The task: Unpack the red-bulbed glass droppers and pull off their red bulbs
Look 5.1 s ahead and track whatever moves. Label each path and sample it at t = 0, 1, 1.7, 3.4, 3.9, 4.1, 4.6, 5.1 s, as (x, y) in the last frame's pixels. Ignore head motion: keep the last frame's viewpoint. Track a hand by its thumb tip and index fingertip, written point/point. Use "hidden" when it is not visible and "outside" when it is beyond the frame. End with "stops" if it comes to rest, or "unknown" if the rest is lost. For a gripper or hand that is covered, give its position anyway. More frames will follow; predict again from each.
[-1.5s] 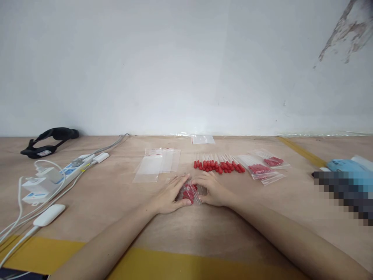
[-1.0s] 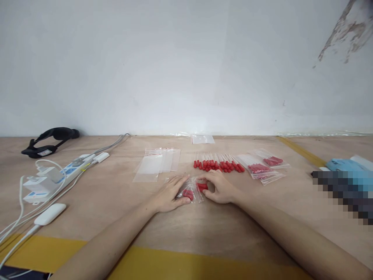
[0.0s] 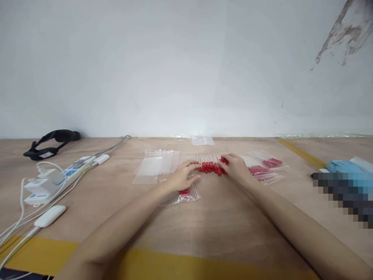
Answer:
clear zip bag: (183, 194) (185, 190) (184, 189) (181, 188) (152, 167) (152, 167) (150, 167) (147, 169)
clear zip bag: (270, 161) (270, 161) (270, 161) (270, 161) (270, 162) (268, 157) (262, 141) (189, 196)
bunch of red-bulbed glass droppers: (181, 196) (182, 194) (186, 190) (234, 159) hidden hidden hidden hidden
bunch of red-bulbed glass droppers: hidden hidden hidden hidden hidden hidden (264, 137) (191, 191)
bunch of red-bulbed glass droppers: hidden hidden hidden hidden hidden hidden (259, 145) (192, 199)
left hand: (200, 177)/(203, 166) (184, 190)/(188, 178) (185, 193)/(190, 178) (171, 185)/(168, 185) (145, 169)/(148, 169) (145, 168)/(146, 165) (157, 168)/(157, 162) (191, 203)/(196, 184)
right hand: (220, 161)/(219, 158) (199, 186)/(197, 187) (191, 194)/(190, 191) (231, 153)/(229, 153) (268, 161)/(277, 163) unknown

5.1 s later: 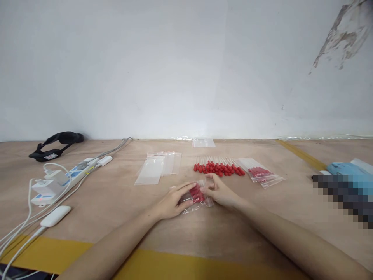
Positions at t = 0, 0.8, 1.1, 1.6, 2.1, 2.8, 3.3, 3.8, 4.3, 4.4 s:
clear zip bag: (191, 196) (192, 204) (192, 203) (192, 203) (190, 202) (190, 206) (190, 202) stops
bunch of red-bulbed glass droppers: (193, 192) (193, 199) (194, 198) (194, 199) (193, 197) (193, 200) (191, 196) (193, 194) (195, 197) (196, 196)
bunch of red-bulbed glass droppers: (194, 200) (193, 205) stops
left hand: (193, 203)/(198, 185) (204, 192)/(210, 193) (203, 191)/(208, 193) (203, 190)/(203, 193) (201, 188)/(201, 192) (198, 190)/(198, 197) (199, 187)/(200, 185) (195, 211)/(196, 185) (194, 211)/(195, 188) (193, 210)/(195, 189)
right hand: (199, 191)/(204, 178) (201, 196)/(211, 184) (205, 194)/(210, 184) (205, 194)/(210, 185) (204, 197)/(204, 193) (208, 193)/(206, 200) (210, 194)/(204, 199) (199, 204)/(198, 194) (203, 205)/(199, 201) (204, 203)/(200, 201)

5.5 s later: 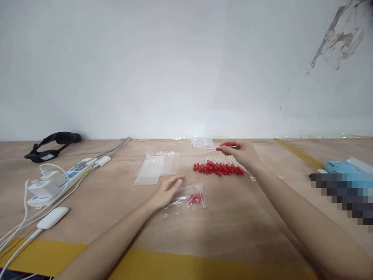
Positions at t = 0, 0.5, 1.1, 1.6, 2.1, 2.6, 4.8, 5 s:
clear zip bag: (186, 200) (186, 200) (186, 200) (188, 199) (189, 203) (187, 202) (150, 172) (151, 172)
bunch of red-bulbed glass droppers: (223, 148) (190, 161) (188, 163) (186, 164) (186, 164) (186, 164) hidden hidden
bunch of red-bulbed glass droppers: (190, 201) (190, 201) (190, 201) (190, 199) (197, 199) (212, 178) hidden hidden
left hand: (181, 180)/(185, 177) (180, 151)/(189, 156) (187, 151)/(192, 159) (191, 202)/(195, 181) (193, 216)/(198, 188) (189, 213)/(192, 186) (153, 167)/(149, 159) (158, 169)/(155, 161)
right hand: (221, 147)/(220, 146) (190, 163)/(189, 163) (208, 180)/(207, 182) (200, 199)/(199, 196) (199, 206)/(199, 199) (219, 171)/(216, 171) (257, 166)/(262, 171) (263, 159)/(266, 163)

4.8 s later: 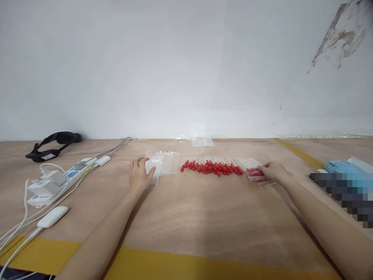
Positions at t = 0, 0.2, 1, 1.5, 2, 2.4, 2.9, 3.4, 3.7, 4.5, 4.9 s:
clear zip bag: (252, 170) (255, 166) (188, 197) (190, 198) (187, 203) (188, 202) (186, 201) (190, 196) stops
bunch of red-bulbed glass droppers: (251, 169) (256, 164) (188, 192) (190, 193) (189, 199) (189, 198) (189, 196) (191, 192) stops
bunch of red-bulbed glass droppers: (256, 172) (257, 171) (190, 205) (189, 205) (189, 207) (189, 206) (190, 203) (194, 202) (193, 200) stops
left hand: (153, 167)/(149, 159) (158, 169)/(155, 161) (192, 203)/(194, 179) (189, 196)/(189, 181) (199, 192)/(205, 194) (199, 189)/(203, 195) (196, 187)/(199, 191) (194, 207)/(195, 183) (193, 207)/(194, 181) stops
right hand: (257, 166)/(262, 171) (264, 159)/(266, 163) (196, 192)/(201, 181) (198, 195)/(203, 183) (196, 196)/(204, 184) (200, 193)/(204, 184) (203, 191)/(204, 185) (201, 201)/(201, 196) (200, 199)/(196, 194) (193, 193)/(196, 188) (192, 192)/(191, 192)

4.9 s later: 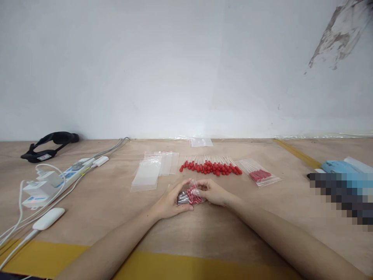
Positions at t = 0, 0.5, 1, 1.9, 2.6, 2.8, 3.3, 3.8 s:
bunch of red-bulbed glass droppers: (191, 192) (208, 180) (202, 152) hidden hidden hidden hidden hidden
bunch of red-bulbed glass droppers: (189, 200) (186, 200) (187, 200) (188, 200) (191, 202) (192, 202) (197, 197) (222, 171)
right hand: (191, 193)/(190, 193) (210, 175)/(210, 178) (203, 152)/(200, 152) (202, 195)/(198, 196) (198, 212)/(197, 206) (200, 204)/(199, 201) (202, 203)/(202, 194) (226, 164)/(226, 165)

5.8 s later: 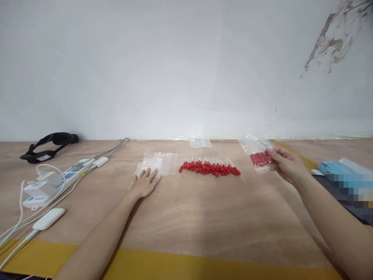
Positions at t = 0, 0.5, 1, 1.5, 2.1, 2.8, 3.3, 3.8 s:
clear zip bag: (258, 153) (201, 206) (199, 199) (196, 205) (197, 206) (199, 200) stops
bunch of red-bulbed glass droppers: (259, 157) (202, 206) (201, 200) (200, 203) (201, 204) (201, 201) stops
left hand: (159, 177)/(157, 170) (192, 210)/(198, 189) (195, 209)/(198, 191) (205, 190)/(212, 190) (207, 193)/(208, 196) (200, 210)/(203, 189) (199, 206)/(203, 189) (199, 207)/(202, 189)
right hand: (266, 152)/(264, 156) (203, 191)/(201, 183) (209, 195)/(213, 184) (206, 197)/(216, 186) (206, 193)/(211, 193) (210, 195)/(208, 197) (208, 205)/(205, 195) (207, 192)/(207, 191)

